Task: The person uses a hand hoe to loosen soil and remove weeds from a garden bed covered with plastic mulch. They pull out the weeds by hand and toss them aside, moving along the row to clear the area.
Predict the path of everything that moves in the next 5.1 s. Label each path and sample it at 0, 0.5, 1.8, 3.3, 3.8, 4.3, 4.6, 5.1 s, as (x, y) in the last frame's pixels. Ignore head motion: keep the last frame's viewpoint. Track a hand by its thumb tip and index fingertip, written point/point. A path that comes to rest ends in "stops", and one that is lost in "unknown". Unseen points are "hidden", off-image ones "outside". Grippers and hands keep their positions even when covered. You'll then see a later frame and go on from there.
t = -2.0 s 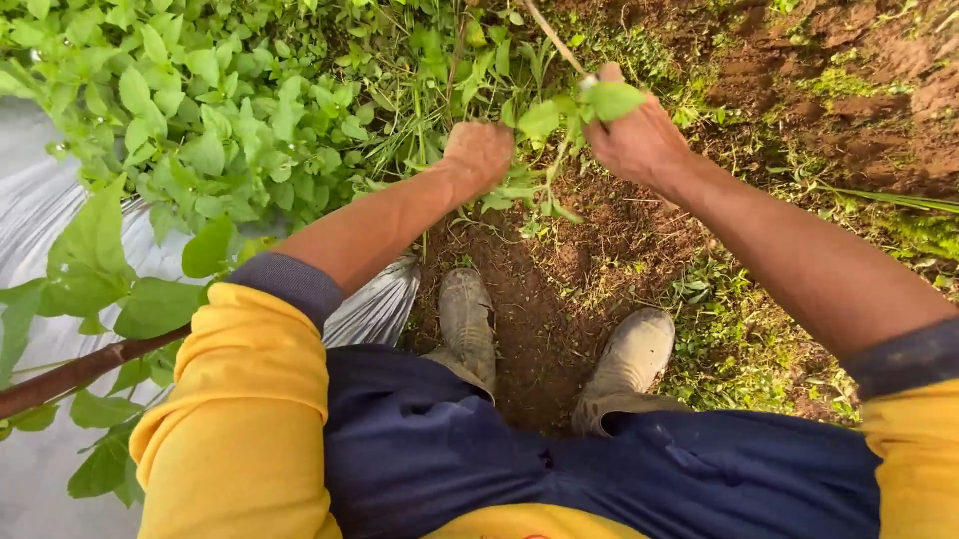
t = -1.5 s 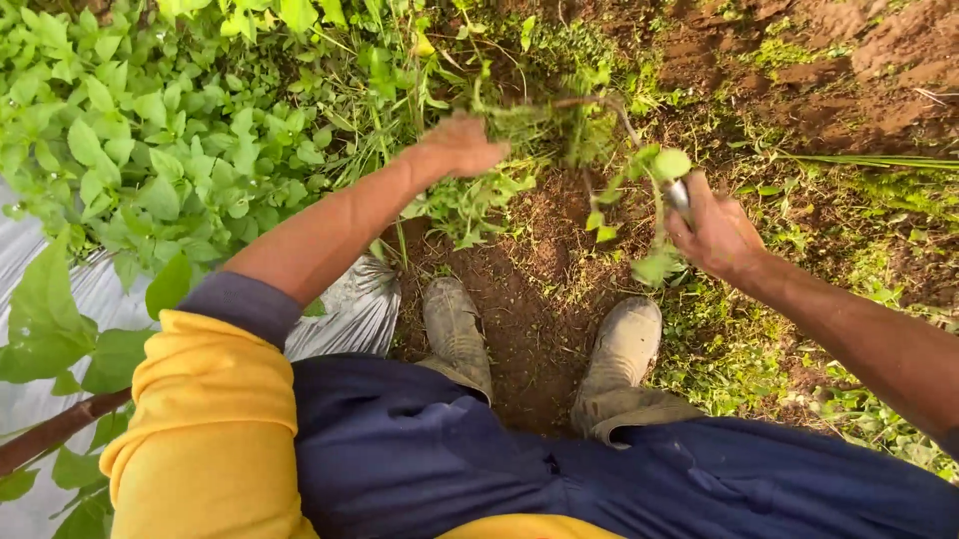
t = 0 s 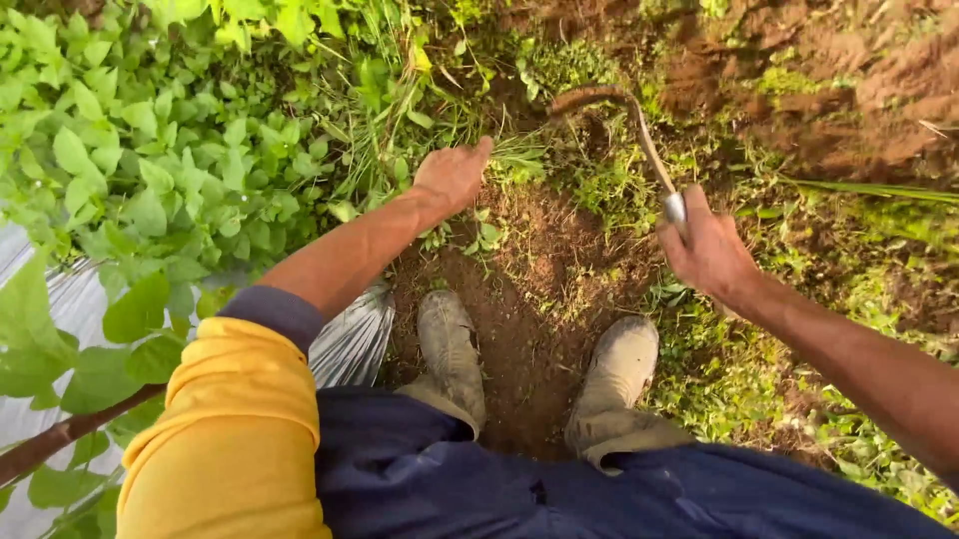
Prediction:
curved hand hoe with wooden handle: (658, 166) (648, 178) (722, 227) (773, 182) (811, 133) (831, 111) (911, 59) (947, 50)
bunch of green weeds: (477, 187) (493, 184) (527, 203) (559, 239) (552, 222) stops
left hand: (461, 167)/(480, 158) (478, 177)/(492, 173) (525, 217)/(558, 171) (638, 265)/(654, 216) (563, 124)/(566, 136) outside outside outside
right hand: (664, 219)/(663, 209) (653, 230)/(650, 212) (722, 272)/(720, 265) (768, 244)/(776, 231) (772, 181)/(793, 176) (771, 175)/(778, 179) (789, 144)/(794, 138) (831, 95)/(828, 94)

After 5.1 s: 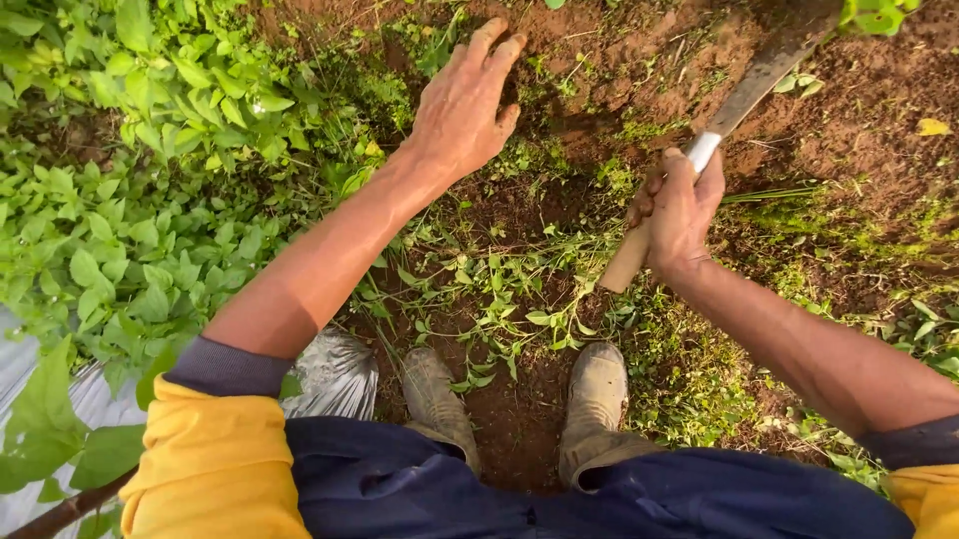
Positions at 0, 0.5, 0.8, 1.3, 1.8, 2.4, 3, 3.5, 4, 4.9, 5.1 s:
curved hand hoe with wooden handle: (731, 114) (749, 24) outside outside outside outside outside outside outside outside outside
left hand: (515, 105)/(516, 37) outside (637, 46)/outside outside (583, 8)/outside (548, 76)/outside (548, 85)/(562, 2) (546, 91)/(562, 1) (555, 74)/outside outside outside
right hand: (670, 153)/(670, 152) (705, 51)/(713, 61) outside outside outside outside outside outside outside (736, 1)/(755, 17) (742, 2)/(753, 18)

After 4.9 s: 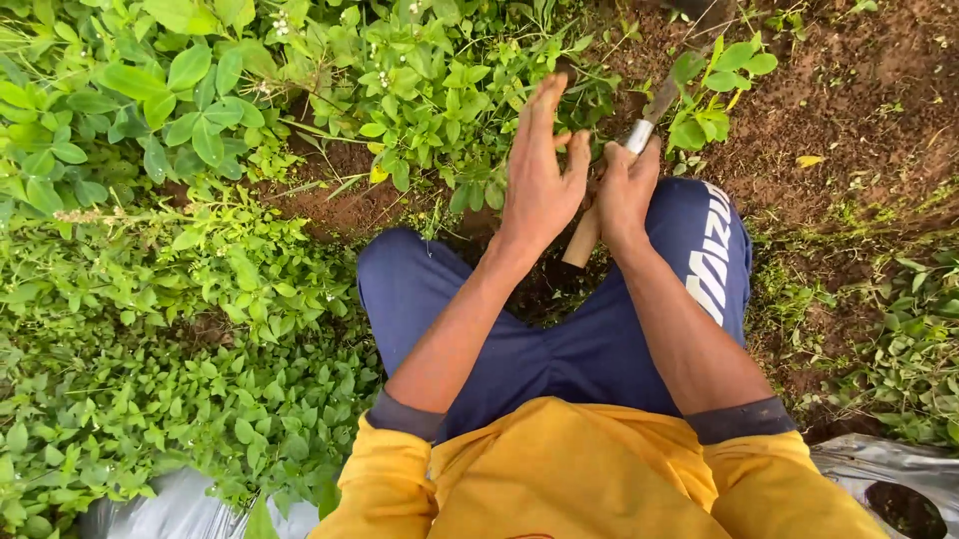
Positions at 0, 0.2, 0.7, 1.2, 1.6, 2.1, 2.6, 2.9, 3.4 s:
curved hand hoe with wooden handle: (653, 111) (663, 117) (621, 126) (556, 121) (520, 124) (553, 139) (616, 131) (609, 132) (604, 132)
left hand: (584, 135)/(561, 77) (623, 75)/(595, 25) (465, 87)/(466, 26) (440, 90)/(447, 77) (450, 100)/(456, 92) (459, 106)/(468, 98) (498, 84)/(474, 47) (526, 97)/(512, 53) (497, 84)/(477, 48)
right hand: (615, 150)/(635, 149) (619, 153)/(629, 159) (583, 165)/(594, 170) (532, 162)/(534, 160) (513, 163)/(517, 158) (538, 187)/(552, 181) (580, 179)/(592, 178) (574, 180)/(587, 178) (571, 180)/(584, 177)

